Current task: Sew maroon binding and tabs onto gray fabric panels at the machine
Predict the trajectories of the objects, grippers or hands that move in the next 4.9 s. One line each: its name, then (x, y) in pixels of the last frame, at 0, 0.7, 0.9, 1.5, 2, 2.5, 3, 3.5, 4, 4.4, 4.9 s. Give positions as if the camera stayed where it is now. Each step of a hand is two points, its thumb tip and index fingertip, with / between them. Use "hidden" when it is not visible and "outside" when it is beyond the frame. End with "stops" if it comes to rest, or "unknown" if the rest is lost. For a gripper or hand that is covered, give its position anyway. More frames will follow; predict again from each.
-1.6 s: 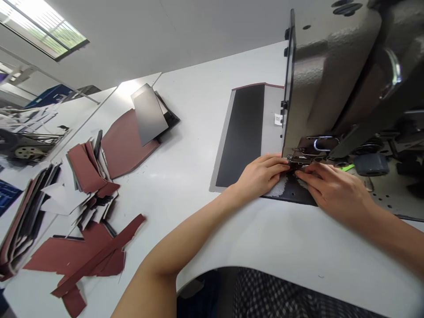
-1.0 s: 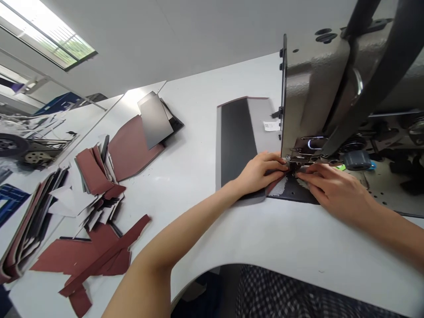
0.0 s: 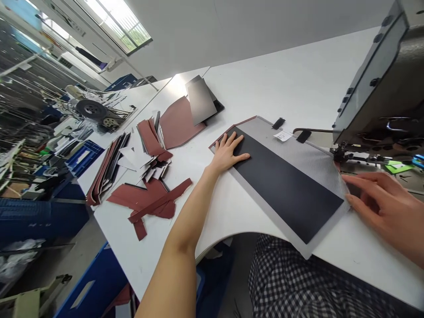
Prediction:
gray and black fabric panel with maroon back: (282, 177) (280, 176) (279, 173) (278, 170) (277, 168) (275, 167) (274, 168) (276, 149) (276, 137) (271, 148) (266, 163)
left hand: (250, 154)/(243, 136) (287, 188)/(287, 174) (318, 222)/(323, 206) (345, 233)/(325, 206) (332, 223)/(338, 205) (332, 222)/(334, 202) (330, 222)/(336, 202) (326, 194)/(332, 180) (326, 173)/(329, 162) (332, 174)/(333, 163) (322, 187)/(339, 183)
right hand: (352, 197)/(345, 181) (352, 214)/(329, 212) (354, 212)/(330, 211) (345, 201)/(340, 204) (340, 193)/(346, 184) (346, 195)/(344, 201) (357, 209)/(338, 199) (353, 183)/(334, 174) (351, 175)/(334, 170) (357, 178)/(343, 172) (340, 204)/(335, 196)

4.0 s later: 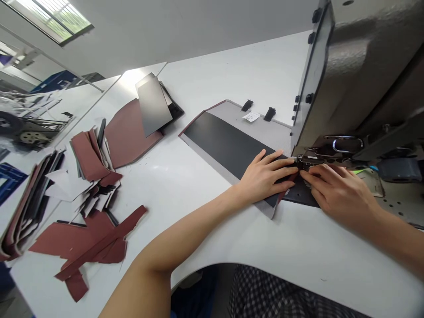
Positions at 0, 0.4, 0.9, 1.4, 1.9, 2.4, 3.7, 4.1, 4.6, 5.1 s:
gray and black fabric panel with maroon back: (240, 148) (235, 160) (229, 180) (230, 165) (236, 165) (233, 163) (236, 135) (234, 136) (211, 203) (245, 250)
left hand: (293, 184)/(296, 170) (299, 184)/(300, 171) (290, 201)/(306, 193) (291, 182)/(304, 175) (229, 166)/(231, 154) (274, 188)/(306, 193) (278, 157)/(295, 166) (275, 158)/(294, 166) (276, 175)/(292, 171) (295, 185)/(298, 174)
right hand: (316, 184)/(300, 179) (321, 189)/(308, 182) (306, 221)/(302, 211) (301, 201)/(301, 189) (311, 192)/(301, 186) (315, 199)/(308, 203) (317, 188)/(297, 183) (317, 189)/(299, 182) (319, 192)/(306, 187) (314, 196)/(299, 193)

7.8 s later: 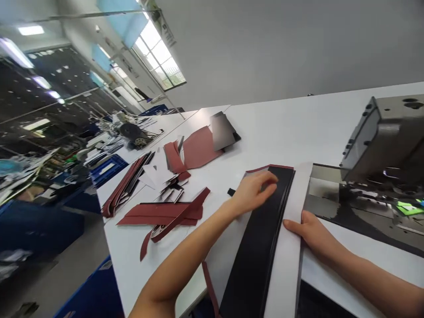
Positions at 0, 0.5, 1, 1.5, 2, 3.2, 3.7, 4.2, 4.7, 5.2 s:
gray and black fabric panel with maroon back: (248, 243) (259, 227) (267, 217) (267, 216) (269, 215) (267, 218) (267, 221) (285, 246) (287, 239) (286, 243)
maroon strip with white backing: (289, 247) (289, 237) (296, 226) (295, 226) (295, 226) (293, 228) (296, 231) (334, 260) (333, 251) (334, 255)
left hand: (280, 193)/(282, 191) (295, 184)/(305, 181) (294, 182)/(306, 178) (292, 183)/(306, 178) (297, 181)/(307, 174) (298, 180)/(310, 175) (303, 183)/(313, 179) (335, 207)/(347, 200) (334, 203)/(345, 199) (334, 203)/(344, 199)
right hand: (282, 218)/(280, 219) (311, 223)/(299, 221) (317, 226)/(300, 220) (309, 225)/(298, 219) (309, 227)/(298, 218) (304, 218)/(302, 221) (309, 222)/(303, 225) (363, 266)/(342, 261) (361, 261)/(341, 255) (364, 261)/(341, 254)

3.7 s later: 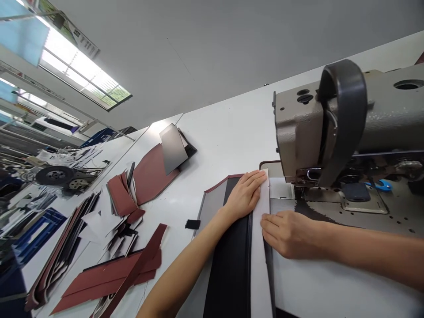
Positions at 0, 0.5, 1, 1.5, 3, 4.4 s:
gray and black fabric panel with maroon back: (227, 252) (248, 278) (248, 269) (248, 273) (250, 255) (252, 232)
maroon strip with white backing: (260, 250) (299, 274) (296, 265) (297, 268) (295, 263) (296, 245)
left hand: (260, 189)/(270, 180) (292, 208)/(303, 195) (291, 204)/(301, 194) (291, 204)/(301, 195) (292, 215)/(303, 208) (289, 245)/(302, 233)
right hand: (271, 234)/(268, 237) (322, 276)/(306, 273) (320, 271)/(304, 266) (322, 271)/(303, 266) (322, 266)/(305, 264) (322, 276)/(308, 273)

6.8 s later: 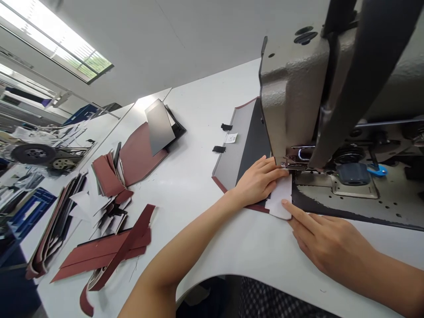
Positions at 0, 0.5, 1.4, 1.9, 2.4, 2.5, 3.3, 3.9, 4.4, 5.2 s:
gray and black fabric panel with maroon back: (248, 148) (247, 149) (247, 141) (247, 140) (249, 126) (248, 125) (244, 125) (215, 216) (174, 305) outside
maroon strip with white backing: (283, 181) (284, 177) (285, 175) (283, 173) (279, 127) (278, 123) (273, 120) (261, 217) (225, 285) outside
blue thread snips: (376, 170) (376, 170) (376, 170) (376, 170) (376, 170) (376, 170) (376, 170) (370, 303) hidden hidden
left hand: (274, 178)/(288, 175) (277, 213)/(290, 208) (278, 193)/(289, 192) (279, 200)/(289, 200) (282, 174)/(289, 176) (282, 173)/(289, 175) (280, 174)/(284, 159) outside outside unknown
right hand: (307, 229)/(290, 222) (306, 221)/(293, 219) (309, 201)/(293, 201) (310, 198)/(293, 199) (311, 194)/(293, 184) (312, 193)/(294, 184) unknown

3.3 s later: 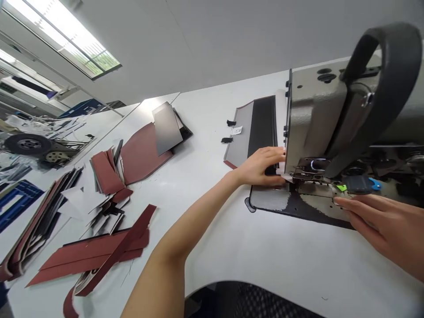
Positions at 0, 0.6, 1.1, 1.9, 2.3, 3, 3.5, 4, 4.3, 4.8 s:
gray and black fabric panel with maroon back: (254, 134) (222, 218) (196, 297) outside outside (200, 258) (229, 313) (226, 305) stops
maroon strip with white backing: (281, 133) (267, 222) (249, 275) (233, 316) outside hidden hidden hidden hidden hidden
blue thread snips: (375, 185) (374, 278) hidden hidden hidden outside (325, 267) (315, 250) (320, 248) (316, 247)
left hand: (285, 182)/(289, 168) outside outside unknown

